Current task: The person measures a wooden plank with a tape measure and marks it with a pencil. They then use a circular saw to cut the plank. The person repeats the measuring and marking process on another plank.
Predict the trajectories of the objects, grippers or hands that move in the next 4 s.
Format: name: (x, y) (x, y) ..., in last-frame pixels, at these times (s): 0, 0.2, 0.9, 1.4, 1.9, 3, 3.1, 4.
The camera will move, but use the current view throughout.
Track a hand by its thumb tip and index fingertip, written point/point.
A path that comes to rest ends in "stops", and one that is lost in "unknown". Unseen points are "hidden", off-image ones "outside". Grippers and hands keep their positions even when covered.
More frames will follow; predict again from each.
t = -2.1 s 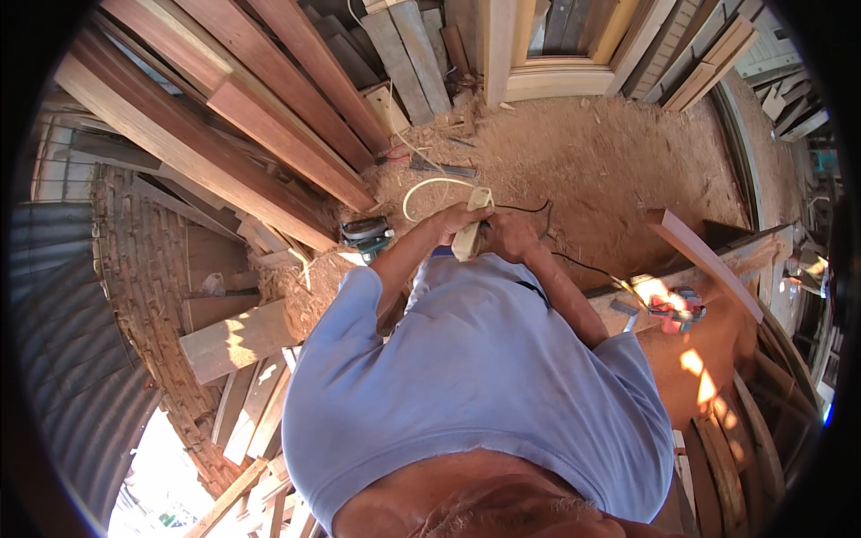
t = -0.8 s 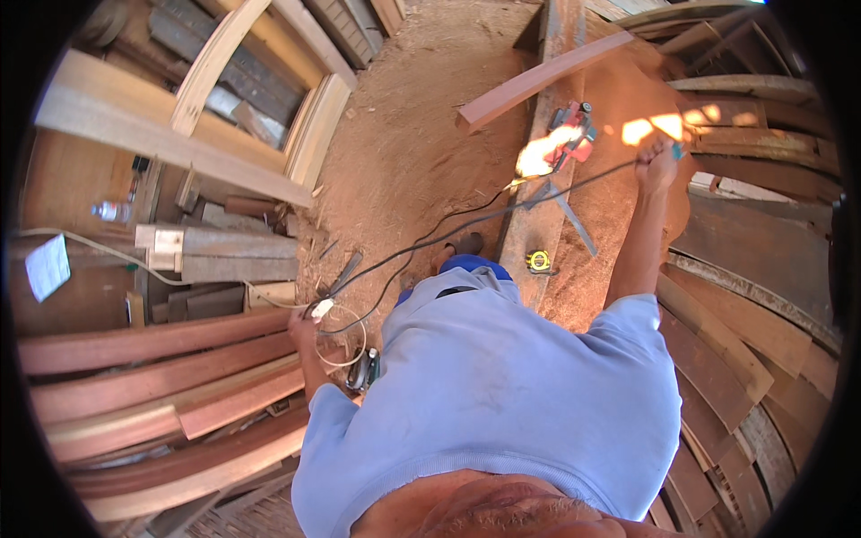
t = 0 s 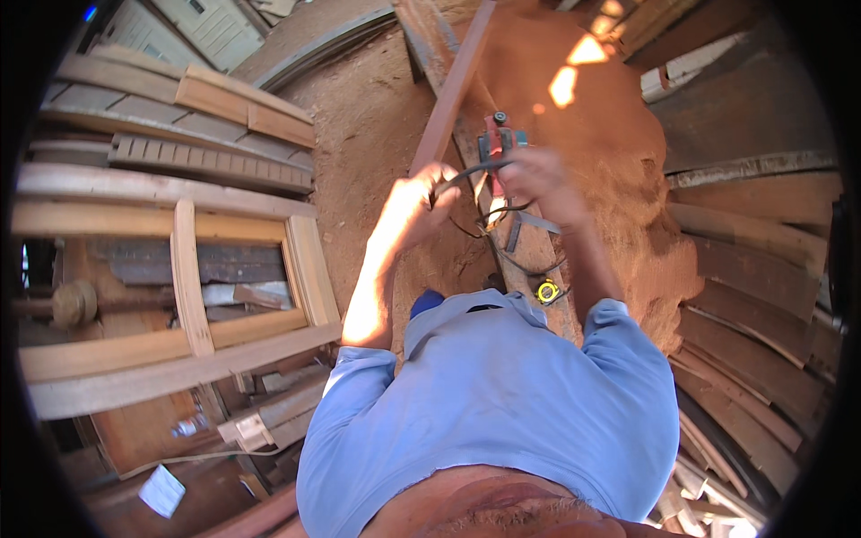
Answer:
black power cord with teal plug: (471, 171) (594, 168) (590, 150) (443, 231) (595, 128) (582, 201) (580, 197) (557, 190)
left hand: (450, 197)/(446, 181) (452, 220)/(452, 211) (486, 143)/(485, 142) (406, 272)/(404, 269) (471, 157)/(478, 157) (493, 137)/(491, 134) (492, 138)/(492, 135) (486, 147)/(500, 137)
right hand: (507, 176)/(504, 180) (744, 171)/(735, 185) (489, 137)/(494, 130) (474, 207)/(474, 211) (683, 192)/(694, 189) (477, 227)/(481, 232) (483, 204)/(487, 208) (562, 210)/(564, 216)

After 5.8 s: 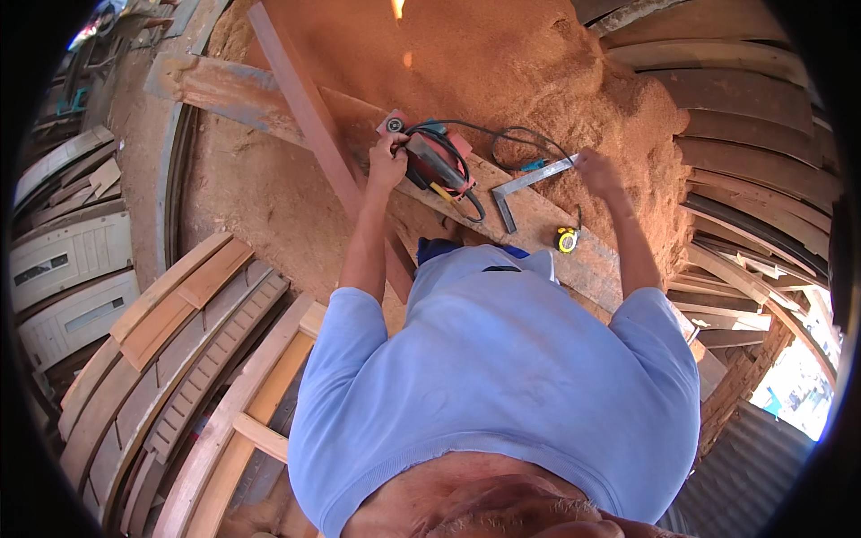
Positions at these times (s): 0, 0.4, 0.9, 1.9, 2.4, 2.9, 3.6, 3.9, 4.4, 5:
black power cord with teal plug: (498, 133) (461, 154) (442, 136) (445, 125) (452, 138) (434, 135) (430, 135) (436, 135) (438, 131) (449, 142)
left hand: (402, 149)/(406, 137) (404, 143)/(405, 134) (401, 143)/(405, 133) (406, 131)/(402, 134) (405, 130)/(397, 133) (396, 143)/(394, 131) (431, 173)/(433, 176) (424, 163)/(421, 162) (425, 128)/(405, 117) (429, 133)/(424, 121)
right hand: (579, 161)/(584, 162) (461, 243)/(463, 240) (416, 210)/(419, 207) (531, 92)/(542, 95) (536, 185)/(532, 180) (467, 240)/(464, 234) (474, 175)/(477, 175) (468, 191)/(474, 206) (450, 111)/(457, 119) (469, 134)/(474, 124)

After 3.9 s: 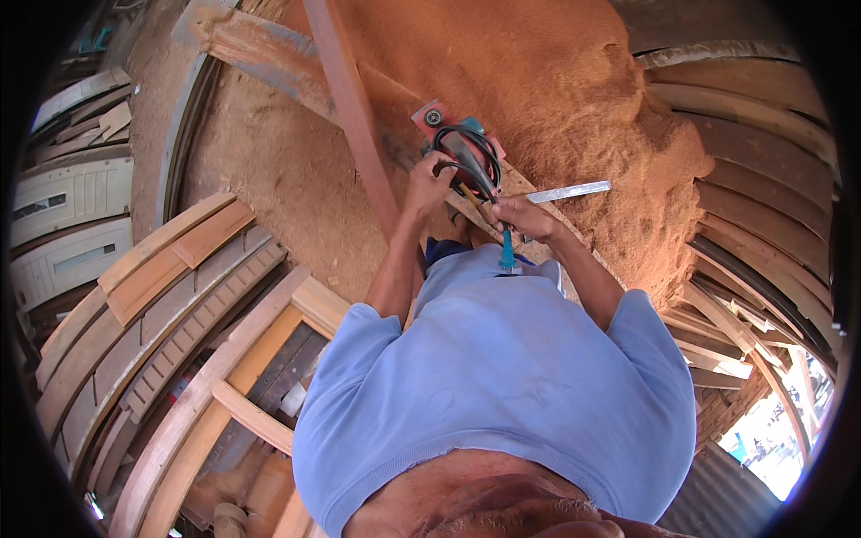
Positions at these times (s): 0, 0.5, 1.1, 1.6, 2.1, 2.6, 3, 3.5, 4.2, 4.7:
red and teal electric planer: (461, 149) (461, 149) (461, 149) (461, 149) (461, 149) (461, 149) (461, 149) (456, 151) (559, 292) (588, 394)
black power cord with teal plug: (471, 140) (471, 136) (480, 148) (475, 143) (489, 157) (479, 147) (477, 146) (452, 139) (550, 255) (583, 369)
left hand: (453, 167)/(451, 165) (460, 130)/(441, 115) (462, 135)/(458, 122) (464, 146)/(460, 128) (482, 149)/(485, 136) (476, 138)/(477, 128) (449, 139)/(446, 123) (421, 141)/(389, 120) (414, 186)/(402, 164) (526, 248)/(526, 221)
right hand: (494, 203)/(497, 218) (487, 117)/(492, 127) (502, 144)/(509, 134) (487, 156)/(487, 137) (492, 147)/(496, 138) (491, 157)/(499, 155) (507, 163)/(514, 150) (460, 169)/(474, 148) (538, 283)/(545, 258) (566, 378)/(572, 371)

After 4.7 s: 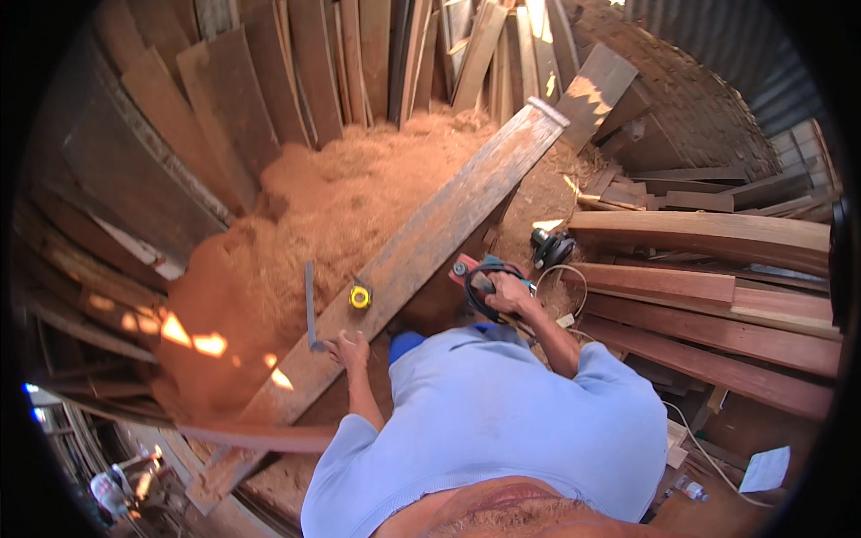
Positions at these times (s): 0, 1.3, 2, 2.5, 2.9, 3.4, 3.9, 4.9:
red and teal electric planer: (487, 282) hidden (527, 387) (563, 364) (574, 322) (574, 301) (574, 292) (576, 198)
black power cord with teal plug: (484, 276) hidden (560, 377) (598, 347) (604, 298) (604, 270) (613, 249) (586, 164)
left hand: (361, 336)/(341, 333) (426, 276)/(425, 264) (429, 261)/(420, 244) (434, 275)/(415, 261) (440, 262)/(423, 272) (509, 195)/(501, 191) (538, 169)/(531, 150) (547, 157)/(544, 128)
right hand: (489, 299)/(489, 287) (465, 413)/(467, 420) (517, 385)/(522, 394) (554, 364)/(565, 365) (563, 322)/(571, 328) (565, 299)/(577, 304) (569, 289)/(575, 287) (574, 196)/(575, 198)

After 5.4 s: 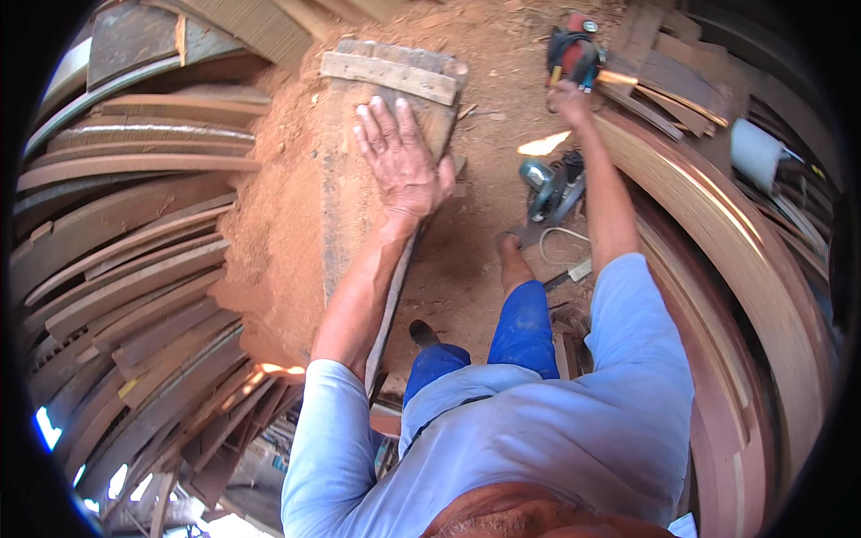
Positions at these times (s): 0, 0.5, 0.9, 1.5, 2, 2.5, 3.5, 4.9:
black power cord with teal plug: (562, 51) (582, 113) hidden hidden hidden hidden hidden hidden
long reddish wooden plank: hidden hidden hidden (325, 520) (325, 520) (325, 520) (333, 487) (334, 485)
left hand: (445, 153)/(396, 99) (460, 207)/(448, 151) (433, 368)/(446, 358) (417, 360)/(421, 342) (414, 372)/(415, 353) (384, 392)/(372, 382) (388, 415)/(399, 422) (396, 417)/(400, 414)
right hand: (549, 91)/(552, 87) (548, 323)/(552, 322) (435, 422)/(428, 391) outside (412, 498)/(400, 476) (461, 357)/(468, 348) (359, 358)/(343, 353) (358, 372)/(345, 364)

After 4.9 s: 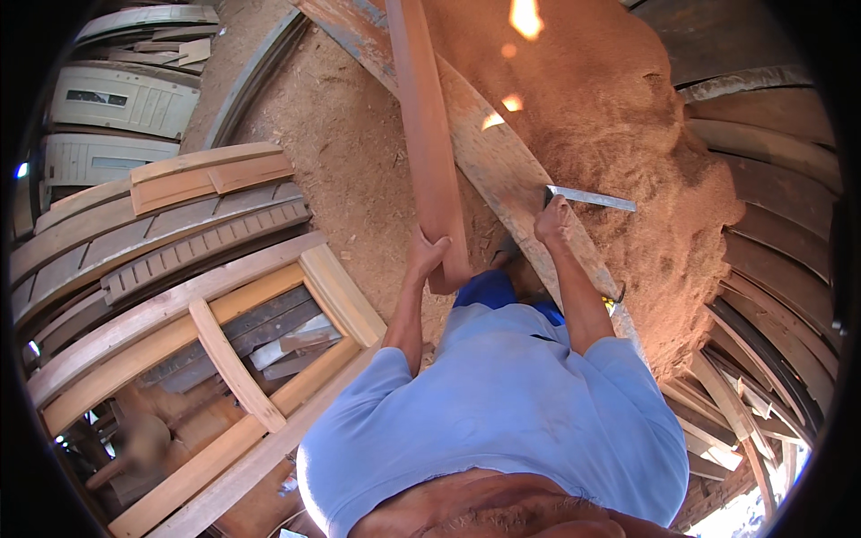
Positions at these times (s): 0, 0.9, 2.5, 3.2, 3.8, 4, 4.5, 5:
long reddish wooden plank: (428, 134) (453, 134) (567, 237) (599, 277) (611, 330) (619, 341) (628, 350) (628, 350)
yellow tape measure: (608, 305) (608, 305) (595, 308) (607, 379) (625, 451) (641, 427) (620, 357) (583, 364)
metal try square: (581, 196) (618, 176) (633, 354) (638, 377) (637, 473) (651, 450) (670, 431) (659, 417)
left hand: (448, 238)/(431, 223) (401, 274)/(387, 259) (485, 188)/(509, 167) (540, 231)/(566, 220) (584, 295)/(611, 289) (604, 326)/(632, 312) (636, 366)/(635, 364) (610, 362)/(599, 374)
right hand: (541, 214)/(560, 200) (602, 170)/(608, 182) (599, 322)/(608, 330) (610, 381)/(614, 384) (631, 449)/(627, 454) (642, 428)/(641, 434) (669, 413)/(660, 415) (646, 403)/(639, 403)

